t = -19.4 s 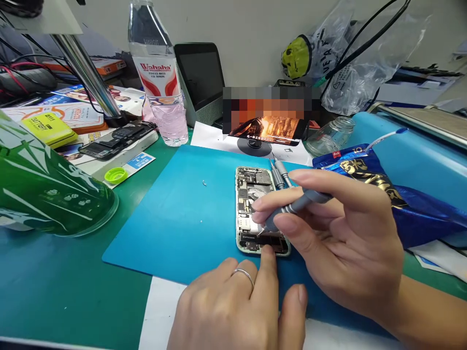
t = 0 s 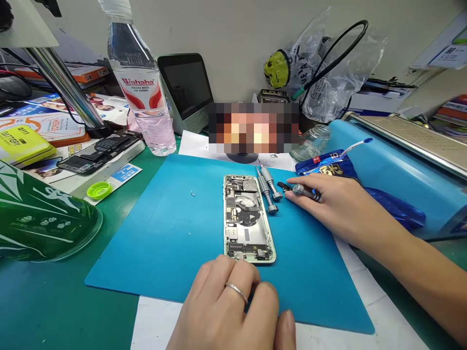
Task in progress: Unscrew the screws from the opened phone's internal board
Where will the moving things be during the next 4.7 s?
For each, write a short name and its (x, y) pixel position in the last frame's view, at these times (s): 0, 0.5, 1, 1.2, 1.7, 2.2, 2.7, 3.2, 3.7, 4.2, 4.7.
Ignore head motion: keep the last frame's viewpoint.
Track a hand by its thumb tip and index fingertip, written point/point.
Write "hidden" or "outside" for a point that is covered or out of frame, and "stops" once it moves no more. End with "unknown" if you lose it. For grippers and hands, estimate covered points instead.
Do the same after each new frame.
gray precision screwdriver: (305, 193) (363, 210) (336, 254) (362, 154) (332, 172) (296, 173) (293, 172) (300, 175) (302, 183) (300, 184) (299, 186)
right hand: (288, 187)/(282, 180) (311, 190)/(310, 211) (349, 214)/(305, 224) unknown

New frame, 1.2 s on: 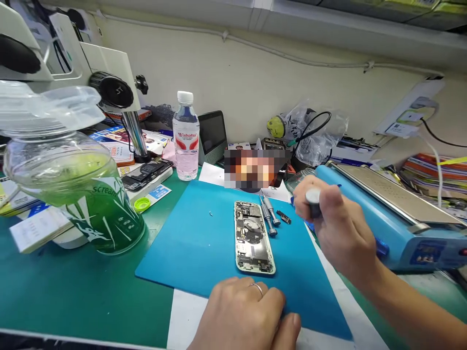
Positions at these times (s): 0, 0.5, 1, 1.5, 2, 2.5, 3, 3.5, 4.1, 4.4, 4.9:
gray precision screwdriver: (314, 201) (308, 208) (287, 207) (286, 205) (293, 207) (294, 214) (293, 215) (292, 216) hidden hidden hidden
gray precision screwdriver: (269, 209) (269, 209) (269, 209) (269, 209) (269, 209) (269, 209) (269, 209) (269, 209) (271, 214) (273, 215) (279, 215)
left hand: (282, 313)/(277, 324) (286, 313)/(276, 327) (279, 312)/(276, 329) (277, 318)/(278, 333) (276, 313)/(281, 319) (279, 314)/(281, 318) (276, 312)/(281, 315) (277, 312)/(281, 317) (280, 314)/(282, 318) (281, 315)/(281, 319) (281, 310)/(278, 335)
right hand: (342, 188)/(309, 226) (281, 193)/(304, 225) (270, 211)/(267, 217) (280, 199)/(262, 196) (290, 201)/(272, 203) (293, 209)/(280, 213) unknown

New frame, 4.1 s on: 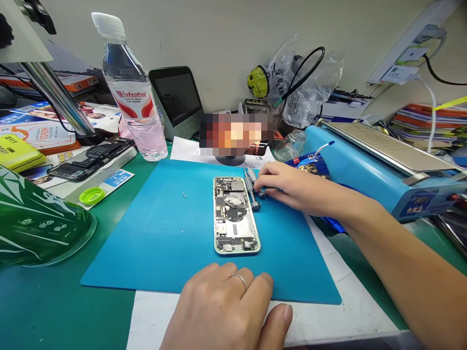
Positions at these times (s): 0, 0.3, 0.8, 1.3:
gray precision screwdriver: (256, 184) (258, 185) (265, 184) (272, 156)
left hand: (266, 290)/(268, 292) (267, 291)/(268, 293) (266, 287)/(264, 312) (236, 279)/(240, 241)
right hand: (265, 189)/(255, 195) (265, 189)/(259, 196) (267, 183)/(261, 190) (271, 154)/(270, 135)

